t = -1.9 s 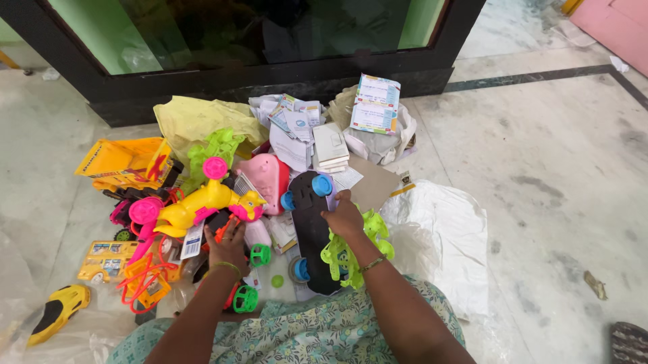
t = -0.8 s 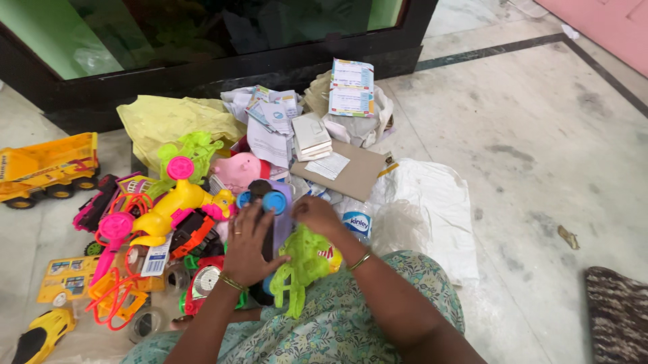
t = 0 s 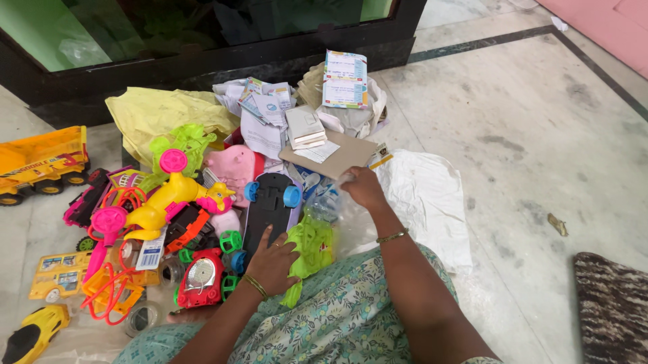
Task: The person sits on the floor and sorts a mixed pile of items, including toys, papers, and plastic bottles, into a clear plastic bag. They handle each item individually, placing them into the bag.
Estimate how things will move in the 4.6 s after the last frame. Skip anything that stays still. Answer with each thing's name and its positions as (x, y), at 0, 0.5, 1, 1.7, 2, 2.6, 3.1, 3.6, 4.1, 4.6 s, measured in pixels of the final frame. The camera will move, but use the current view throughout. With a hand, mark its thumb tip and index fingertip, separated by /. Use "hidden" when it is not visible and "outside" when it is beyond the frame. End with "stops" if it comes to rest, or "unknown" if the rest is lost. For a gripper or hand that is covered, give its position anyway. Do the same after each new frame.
black and purple toy skateboard with blue wheels: (269, 220) (269, 220) (269, 220) (269, 220) (269, 220) (269, 220) (259, 214) (233, 216) (127, 202) (177, 172)
lime green plastic toy with white wheel: (310, 251) (284, 282) stops
small clear plastic bag: (352, 214) (310, 233) (298, 216) (307, 235) (306, 235) (310, 235) (316, 254) stops
white woven sack: (425, 207) (425, 207) (425, 207) (421, 198) (417, 196) (416, 160) (419, 170) stops
left hand: (298, 283)/(296, 256) (285, 230)/(283, 214) (231, 206)/(238, 202) (275, 236)/(269, 209) (274, 237)/(268, 211) (282, 239)/(278, 213) (295, 252)/(295, 224) (284, 255)/(283, 237) (224, 229)/(211, 210) (213, 215)/(214, 195)
right hand: (343, 187)/(347, 177) (307, 197)/(300, 192) (329, 183)/(330, 183) (392, 208)/(432, 195) (380, 208)/(416, 184) (386, 165)/(391, 152) (296, 192)/(314, 184) (261, 205)/(279, 164) (174, 197)/(173, 164) (283, 197)/(282, 186)

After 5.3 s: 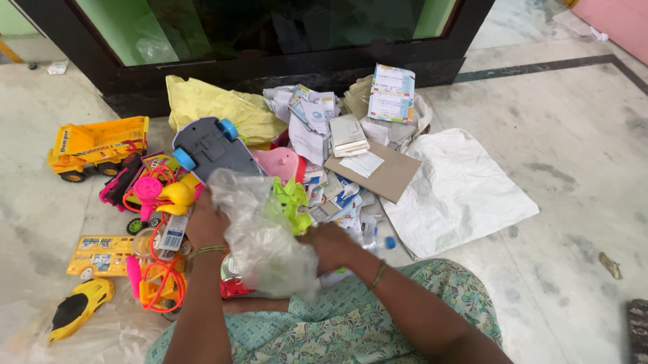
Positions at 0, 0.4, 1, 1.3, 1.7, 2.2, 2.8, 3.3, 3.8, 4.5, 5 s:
small clear plastic bag: (263, 233) (252, 237) (316, 199) (318, 181) (316, 190) (314, 187) (316, 204) (310, 218) (303, 234) (311, 242) (308, 258)
left hand: (220, 208)/(208, 191) (209, 207)/(205, 197) (268, 212)/(227, 196) (324, 240)/(284, 198) (277, 208)/(272, 207) (278, 213)/(268, 200) (271, 207)/(283, 209) (250, 200)/(271, 186) (256, 205)/(226, 189) (291, 277)/(302, 220) (303, 262)/(302, 242)
right hand: (315, 277)/(299, 240) (305, 284)/(291, 250) (350, 184)/(353, 174) (344, 200)/(338, 193) (361, 188)/(357, 190) (358, 188)/(359, 181) (351, 196)/(350, 202) (323, 257)/(332, 245) (320, 264)/(327, 263) (332, 248)/(320, 219) (331, 271)/(329, 270)

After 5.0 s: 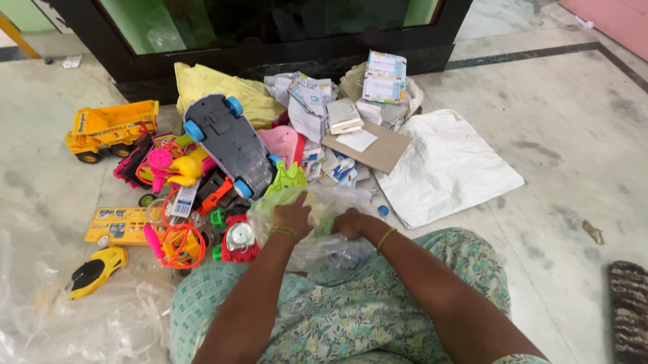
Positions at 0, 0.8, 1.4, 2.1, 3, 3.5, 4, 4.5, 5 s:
small clear plastic bag: (316, 224) (321, 203) (324, 207) (320, 207) (324, 212) stops
stack of flat white boxes: (343, 115) (343, 115) (343, 115) (343, 115) (343, 115) (343, 115) (356, 124) (353, 140) (334, 181)
left hand: (311, 228)/(310, 210) (304, 209)/(312, 198) (313, 220)/(311, 209) (322, 210)/(320, 198) (354, 157)/(353, 135) (342, 152)/(343, 135) (348, 171)/(356, 153) (335, 163)/(329, 158) (303, 190)/(299, 180)
right hand: (338, 239)/(335, 239) (352, 202)/(339, 179) (328, 219)/(330, 217) (341, 196)/(340, 188) (355, 161)/(363, 136) (348, 159)/(354, 135) (367, 138)/(380, 128) (353, 158)/(368, 146) (364, 158)/(369, 144)

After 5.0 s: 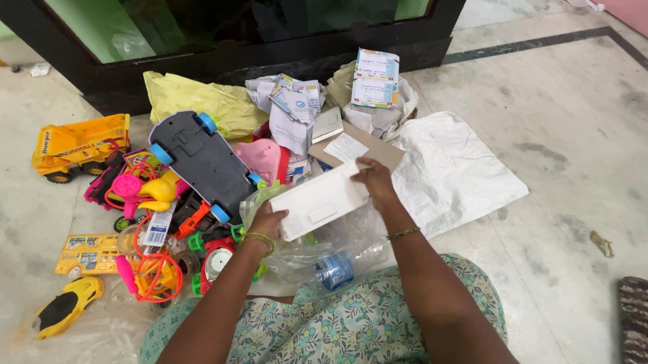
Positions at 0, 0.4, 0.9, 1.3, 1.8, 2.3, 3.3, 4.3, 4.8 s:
stack of flat white boxes: (320, 200) (317, 219) (319, 223) (315, 222) (315, 236) stops
flat white box: (327, 125) (327, 125) (327, 125) (327, 125) (327, 125) (327, 125) (328, 125) (317, 211) (314, 219)
left hand: (288, 210)/(284, 198) (290, 225)/(267, 206) (301, 254)/(287, 211) (303, 257)/(290, 210) (305, 232)/(301, 199) (320, 192)/(315, 174) (313, 148)/(309, 144) (287, 216)/(279, 205) (310, 241)/(279, 214)
right hand: (352, 176)/(357, 159) (337, 208)/(337, 192) (346, 203)/(351, 197) (335, 235)/(342, 192) (318, 213)/(320, 189) (331, 172)/(333, 160) (330, 159)/(333, 142) (346, 195)/(358, 198) (341, 233)/(333, 209)

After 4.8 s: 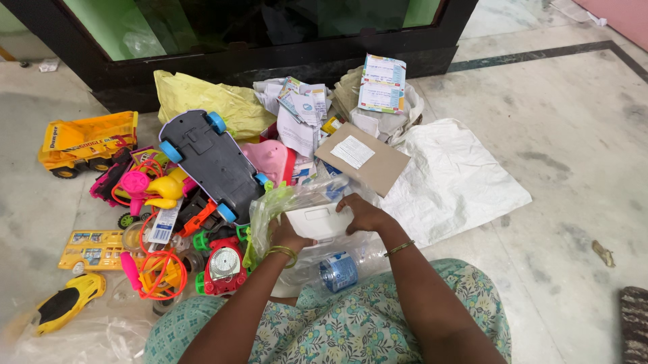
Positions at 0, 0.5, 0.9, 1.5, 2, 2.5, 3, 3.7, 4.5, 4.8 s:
large clear plastic bag: (71, 339) (71, 339) (71, 339) (71, 339) (71, 339) outside outside outside outside outside
yellow and black toy car: (69, 303) (69, 303) (69, 303) (69, 303) (69, 303) (11, 315) (89, 288) stops
left hand: (315, 243)/(285, 215) (303, 243)/(293, 216) (309, 238)/(307, 226) (168, 189)/(166, 190) outside outside (158, 342)/(155, 340) (182, 343)/(180, 340) (187, 347)/(187, 344) (102, 337)/(50, 346)
right hand: (347, 235)/(339, 212) (348, 232)/(344, 219) (340, 237)/(344, 225) (327, 206)/(328, 198) (317, 216)/(320, 214) (316, 222)/(318, 221) (313, 227)/(315, 227) stops

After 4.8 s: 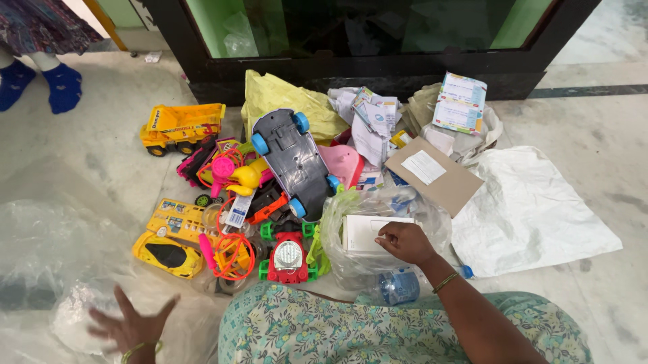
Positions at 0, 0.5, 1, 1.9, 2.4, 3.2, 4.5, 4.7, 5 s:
white printed paper slip: (424, 167) (424, 167) (424, 167) (424, 167) (424, 167) (407, 173) (378, 230) stops
large clear plastic bag: (86, 293) (116, 291) (181, 279) stops
left hand: (175, 300)/(136, 298) (232, 329)/(212, 308) (212, 298)/(194, 291) (379, 200)/(376, 189) (418, 172)/(412, 164) (394, 174)/(386, 168) (365, 241)/(368, 219) (366, 248)/(366, 222) (368, 252)/(368, 225)
right hand: (378, 241)/(381, 235) (379, 240)/(383, 234) (382, 236)/(386, 234) (422, 196)/(425, 186) (406, 193)/(419, 173) (415, 188)/(415, 178) (392, 244)/(389, 232) (391, 249)/(390, 237) (386, 245)/(386, 234)

